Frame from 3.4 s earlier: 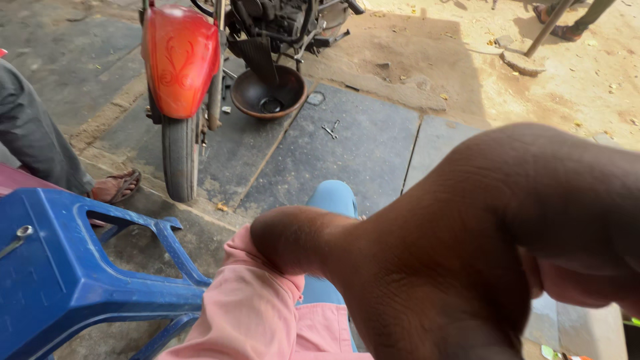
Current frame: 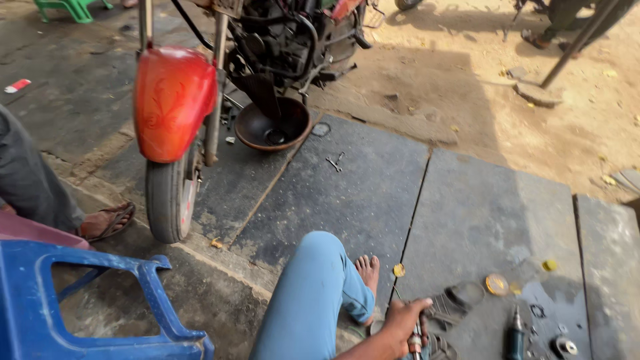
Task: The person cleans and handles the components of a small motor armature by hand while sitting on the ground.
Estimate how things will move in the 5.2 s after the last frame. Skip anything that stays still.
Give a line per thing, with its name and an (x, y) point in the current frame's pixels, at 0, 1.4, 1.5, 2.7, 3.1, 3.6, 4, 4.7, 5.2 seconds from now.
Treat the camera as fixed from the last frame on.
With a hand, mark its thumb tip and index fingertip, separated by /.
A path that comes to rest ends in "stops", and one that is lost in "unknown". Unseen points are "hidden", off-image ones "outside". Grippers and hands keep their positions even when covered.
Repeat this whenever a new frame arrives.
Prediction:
small motor armature: (415, 340) hidden hidden (423, 346) (417, 336) (410, 338) (411, 340) (398, 331) (406, 346)
right hand: (429, 353)/(425, 348) outside outside outside outside outside outside outside outside

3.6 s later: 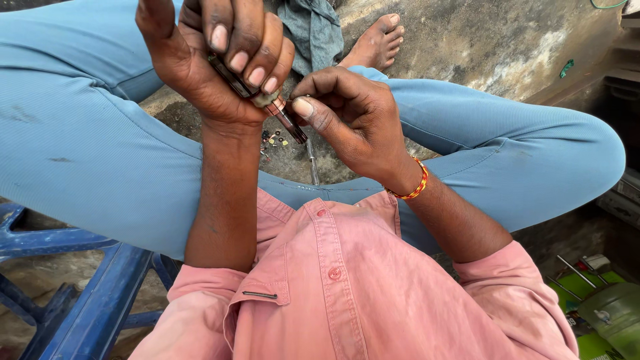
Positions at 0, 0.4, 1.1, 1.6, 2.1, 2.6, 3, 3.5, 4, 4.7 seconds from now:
small motor armature: (245, 80) (248, 82) (226, 88) (248, 98) (249, 97) (247, 100) (199, 83) (231, 102) (236, 102) (242, 106)
thin metal pin: (296, 98) (295, 98) (316, 98) (289, 117) hidden hidden hidden (281, 127) (280, 121) hidden
left hand: outside/(211, 43) outside/(219, 49) (78, 10)/(170, 61) (103, 14)/(204, 75) (132, 22)/(220, 76) (140, 35)/(213, 77) (80, 33)/(157, 70) (104, 45)/(180, 81) (118, 46)/(189, 81) (133, 41)/(199, 76)
right hand: (303, 108)/(297, 96) (302, 107)/(301, 96) (321, 108)/(321, 98) (293, 123)/(300, 118) (308, 118)/(300, 109) (308, 124)/(297, 114) (309, 144)/(303, 138) (288, 132)/(291, 122) (287, 127)/(293, 119) (314, 124)/(296, 117)

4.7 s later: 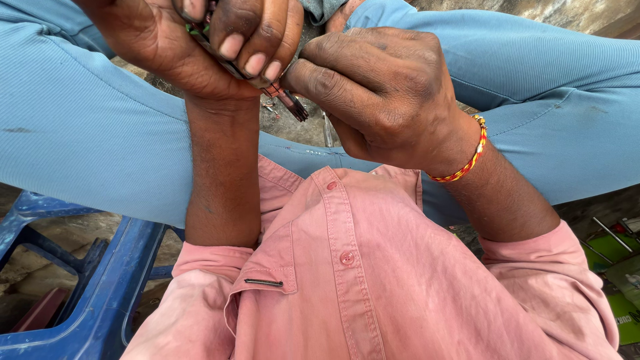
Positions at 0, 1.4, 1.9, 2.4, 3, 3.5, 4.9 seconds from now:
small motor armature: (240, 57) (238, 55) (244, 46) (248, 43) (248, 42) hidden (245, 43)
thin metal pin: hidden (296, 81) hidden hidden hidden (323, 64) hidden
left hand: outside/(178, 18) outside/(168, 11) outside/(189, 8) outside/(193, 3) outside/(219, 5) unknown
right hand: (328, 83)/(304, 75) (313, 87)/(312, 81) (299, 74)/(305, 62) (294, 61)/(301, 55) (303, 68)/(293, 56) (322, 76)/(325, 64) (313, 74)/(306, 63)

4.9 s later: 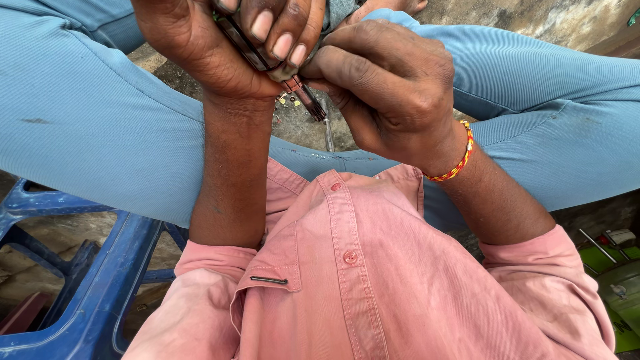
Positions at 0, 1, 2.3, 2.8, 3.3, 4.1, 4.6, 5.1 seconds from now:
small motor armature: (260, 50) (230, 38) (265, 13) (273, 16) (255, 10) (259, 33) (268, 38) (256, 34)
thin metal pin: hidden (296, 117) (310, 45) hidden hidden (310, 64) stops
left hand: outside/(227, 21) outside outside outside/(275, 3) outside outside/(221, 10) outside/(237, 24) unknown
right hand: (326, 79)/(321, 68) (310, 122)/(304, 111) (319, 55)/(321, 45) (316, 64)/(317, 45) (330, 78)/(311, 62) (315, 77)/(320, 59) (322, 71)/(326, 61) (348, 65)/(346, 53)

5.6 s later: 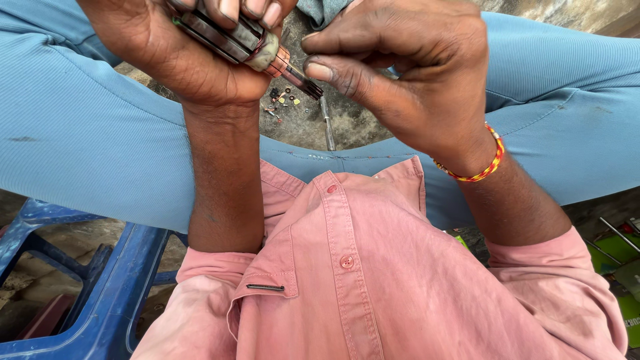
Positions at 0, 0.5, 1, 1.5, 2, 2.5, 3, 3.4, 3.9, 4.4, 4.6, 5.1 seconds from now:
small motor armature: (226, 32) (233, 36) (246, 38) (252, 40) (257, 42) (220, 50) (227, 55) (230, 57) (176, 52) (202, 36) outside (225, 18)
thin metal pin: (294, 58) (296, 56) (301, 60) (299, 64) (298, 68) (296, 73) (295, 70) (293, 82) (291, 96) (289, 109) (290, 96) (293, 58)
left hand: outside/(198, 14) outside/(196, 18) outside/(206, 19) outside/(234, 27) outside/(232, 30) outside/(169, 17) outside/(164, 32) outside/(181, 38) outside/(125, 31) outside/(154, 1) outside outside
right hand: (323, 66)/(325, 49) (315, 63)/(320, 60) (314, 69)/(320, 53) (334, 81)/(316, 65) (330, 87)/(319, 70) (320, 80)/(323, 72) (313, 79)/(314, 70) (312, 82)/(313, 68) (333, 87)/(341, 68) (304, 112)/(303, 98) (315, 82)/(308, 66) (305, 66)/(313, 57)

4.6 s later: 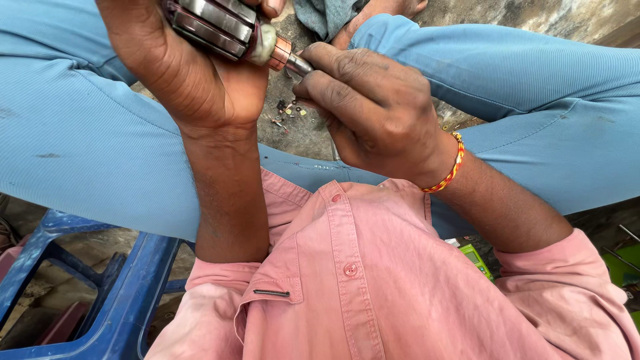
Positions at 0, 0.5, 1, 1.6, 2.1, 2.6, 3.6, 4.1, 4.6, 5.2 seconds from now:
small motor armature: (218, 24) (227, 40) (241, 45) (261, 43) (261, 41) (228, 33) (251, 52) (217, 40) (229, 65) (237, 72)
thin metal pin: (287, 112) (290, 78) (289, 72) hidden hidden hidden hidden hidden (289, 88) hidden
left hand: outside/(193, 4) outside/(203, 14) outside/(216, 29) outside/(260, 30) outside/(251, 17) outside/(200, 19) outside/(231, 46) outside/(205, 31) outside/(182, 42) outside/(196, 55)
right hand: (311, 98)/(304, 85) (301, 85)/(308, 76) (301, 81)/(307, 71) (316, 90)/(303, 69) (321, 91)/(300, 66) (333, 78)/(330, 63) (320, 79)/(304, 64) (325, 86)/(304, 72) (306, 98)/(310, 86) (317, 98)/(308, 87)

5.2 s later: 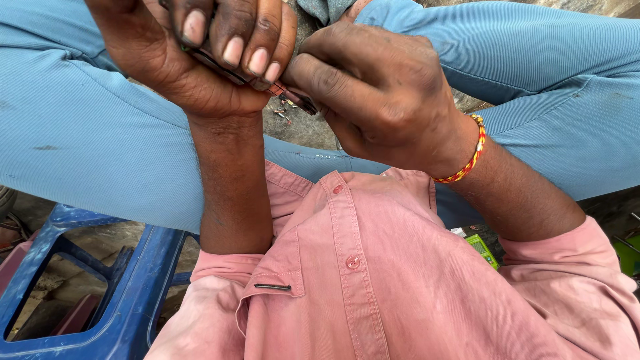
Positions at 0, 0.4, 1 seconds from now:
small motor armature: (230, 61) (228, 55) (186, 78)
left hand: outside/(186, 44) outside/(184, 33) (9, 9)/(99, 74)
right hand: (311, 84)/(300, 72) (321, 82)/(303, 77) (311, 142)/(300, 127)

